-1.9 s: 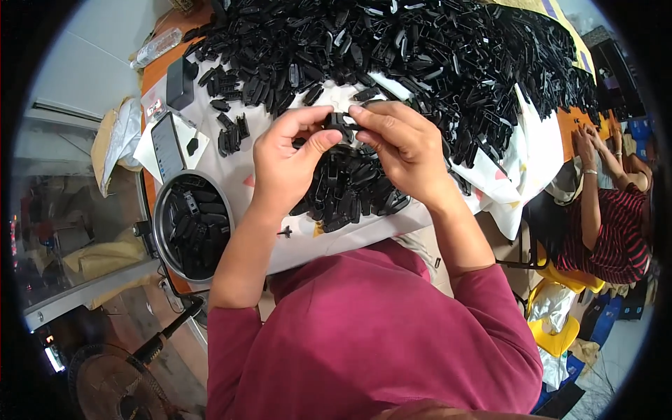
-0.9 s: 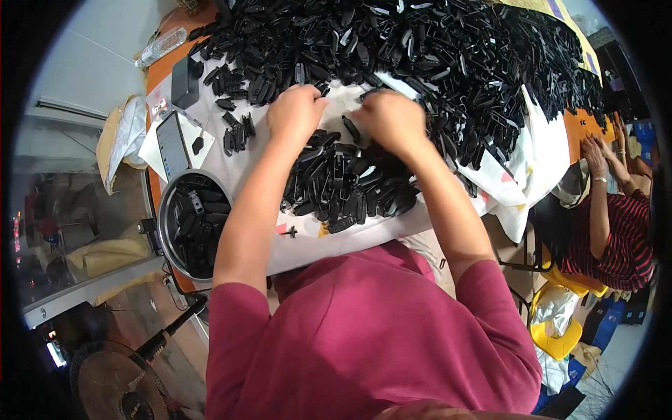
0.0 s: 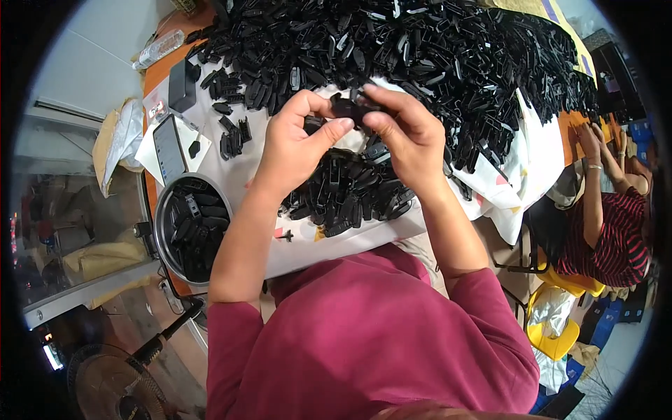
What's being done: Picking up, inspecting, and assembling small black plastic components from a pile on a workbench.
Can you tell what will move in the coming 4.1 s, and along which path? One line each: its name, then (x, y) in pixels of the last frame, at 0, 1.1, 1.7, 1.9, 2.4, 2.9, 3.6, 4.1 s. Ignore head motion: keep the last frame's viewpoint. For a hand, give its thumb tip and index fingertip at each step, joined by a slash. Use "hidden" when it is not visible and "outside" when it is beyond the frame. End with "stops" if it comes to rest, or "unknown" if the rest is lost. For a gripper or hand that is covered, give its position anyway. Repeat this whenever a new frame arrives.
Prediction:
black plastic clip: (346, 109) (351, 130) hidden hidden hidden hidden hidden hidden
black plastic shell: hidden hidden hidden hidden (266, 122) (269, 118) (319, 109) (331, 118)
narrow black plastic insert: hidden hidden hidden hidden hidden hidden (343, 101) (353, 117)
left hand: (348, 127)/(334, 117) (329, 120)/(343, 112) (292, 127)/(280, 127) (287, 127)/(278, 121) (286, 123)/(275, 116) (283, 121)/(277, 108) (325, 119)/(317, 98) (334, 127)/(330, 106)
right hand: (367, 117)/(366, 90) (342, 151)/(350, 126) (337, 117)/(337, 114) (341, 114)/(344, 109) (317, 127)/(319, 122) (320, 122)/(322, 118) (357, 84)/(345, 89) (361, 107)/(367, 114)

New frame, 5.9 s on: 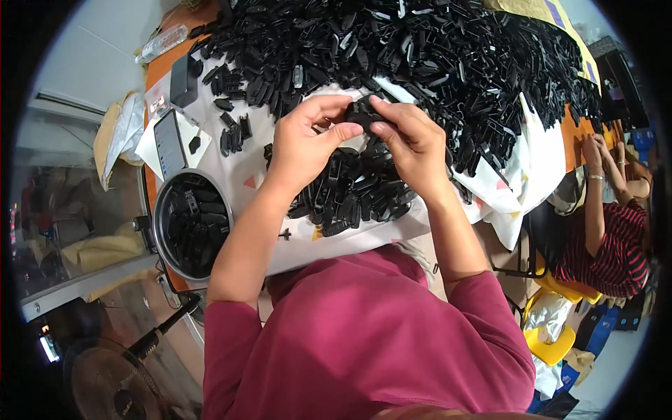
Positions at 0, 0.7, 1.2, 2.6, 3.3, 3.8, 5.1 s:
black plastic shell: (359, 113) (363, 131) hidden hidden hidden hidden hidden
narrow black plastic insert: (370, 113) (372, 135) hidden hidden hidden hidden hidden
black plastic clip: hidden hidden hidden (369, 123) (365, 117) (279, 114) (324, 108)
left hand: (356, 126)/(349, 106) (354, 134)/(358, 115) (361, 118)/(350, 121) (377, 139)/(368, 112) (368, 131)/(365, 109) (275, 84)/(286, 87) (335, 117)/(330, 92)
right hand: (377, 126)/(375, 100) (367, 145)/(373, 116) (406, 118)/(408, 115) (388, 114)/(394, 122) (378, 120)/(380, 126) (325, 130)/(334, 120) (351, 116)/(350, 98)

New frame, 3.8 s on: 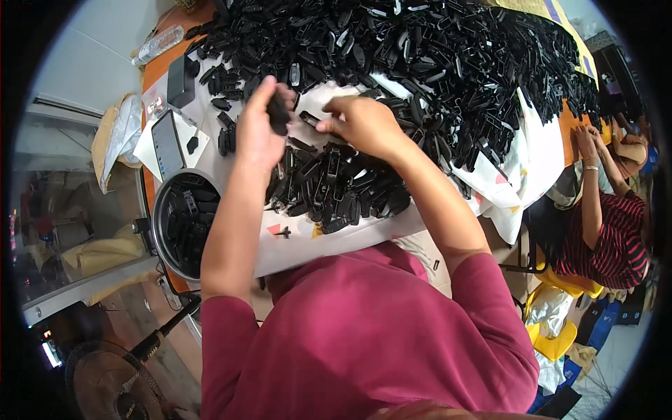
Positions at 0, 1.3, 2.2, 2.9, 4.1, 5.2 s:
black plastic clip: (278, 111) (323, 105) (329, 117) (290, 146) hidden hidden
black plastic clip: hidden hidden hidden (306, 124) (343, 111) (350, 116)
left hand: (274, 82)/(285, 85) (335, 114)/(329, 89) (339, 126)/(335, 105) (269, 152)/(268, 137) (336, 125)/(335, 103) (353, 128)/(352, 101)
right hand: (324, 127)/(334, 117) (351, 113)/(350, 95) (355, 136)/(353, 108) (325, 147)/(325, 125) (357, 127)/(355, 99) (374, 134)/(364, 109)

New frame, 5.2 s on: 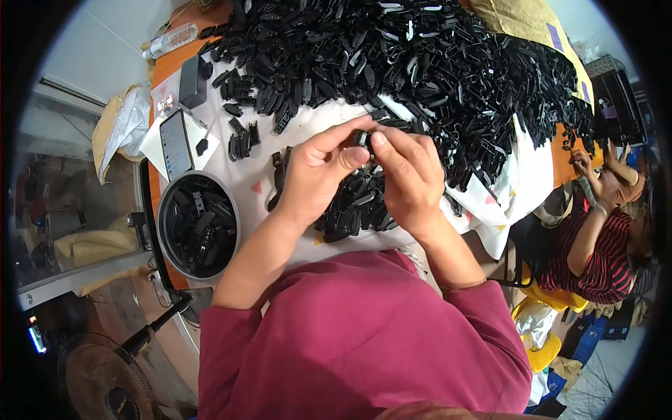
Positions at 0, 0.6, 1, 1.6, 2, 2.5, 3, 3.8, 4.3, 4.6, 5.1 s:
black plastic shell: hidden hidden hidden (344, 127) (354, 127) (367, 137) (365, 135) hidden hidden hidden hidden
narrow black plastic insert: hidden hidden hidden (370, 129) (382, 143) (385, 136) (374, 138) hidden hidden hidden hidden
black plastic shell: hidden hidden hidden hidden hidden hidden hidden hidden hidden (309, 110) (356, 118)
black plastic shell: hidden hidden hidden hidden hidden hidden hidden (283, 102) (296, 107) (307, 110) (328, 118)
left hand: (366, 152)/(366, 126) (343, 127)/(350, 120) (297, 112)/(283, 109) (348, 139)/(343, 117) (357, 144)/(354, 118) (365, 153)/(363, 126) (368, 147)/(365, 120) (291, 100)/(285, 103) (296, 107)/(300, 103) (310, 111)/(310, 104) (361, 127)/(355, 105)
right hand: (382, 158)/(378, 137) (365, 141)/(363, 132) (366, 169)/(376, 161) (369, 140)/(367, 115) (388, 140)/(378, 104) (402, 120)/(389, 123) (384, 132)/(386, 139) (411, 119)/(415, 110) (428, 97)/(430, 91) (380, 164)/(376, 161) (383, 125)/(388, 111)

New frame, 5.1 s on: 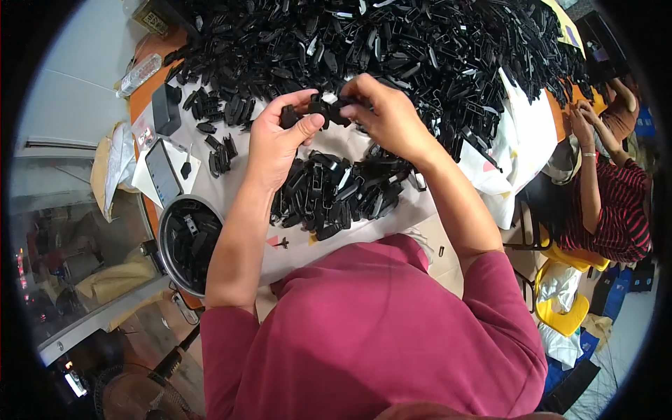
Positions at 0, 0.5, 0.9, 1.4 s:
black plastic shell: (317, 109) (336, 104) (345, 110) (298, 147)
narrow black plastic insert: (341, 109) (352, 101) (359, 111) (314, 147)
black plastic shell: (289, 117) (303, 116) (309, 120) (281, 186)
left hand: (323, 118)/(315, 96) (341, 116)/(333, 95) (346, 119)/(340, 95) (277, 154)/(280, 135)
right hand: (350, 109)/(353, 93) (371, 110)/(358, 84) (375, 124)/(362, 99) (312, 160)/(311, 141)

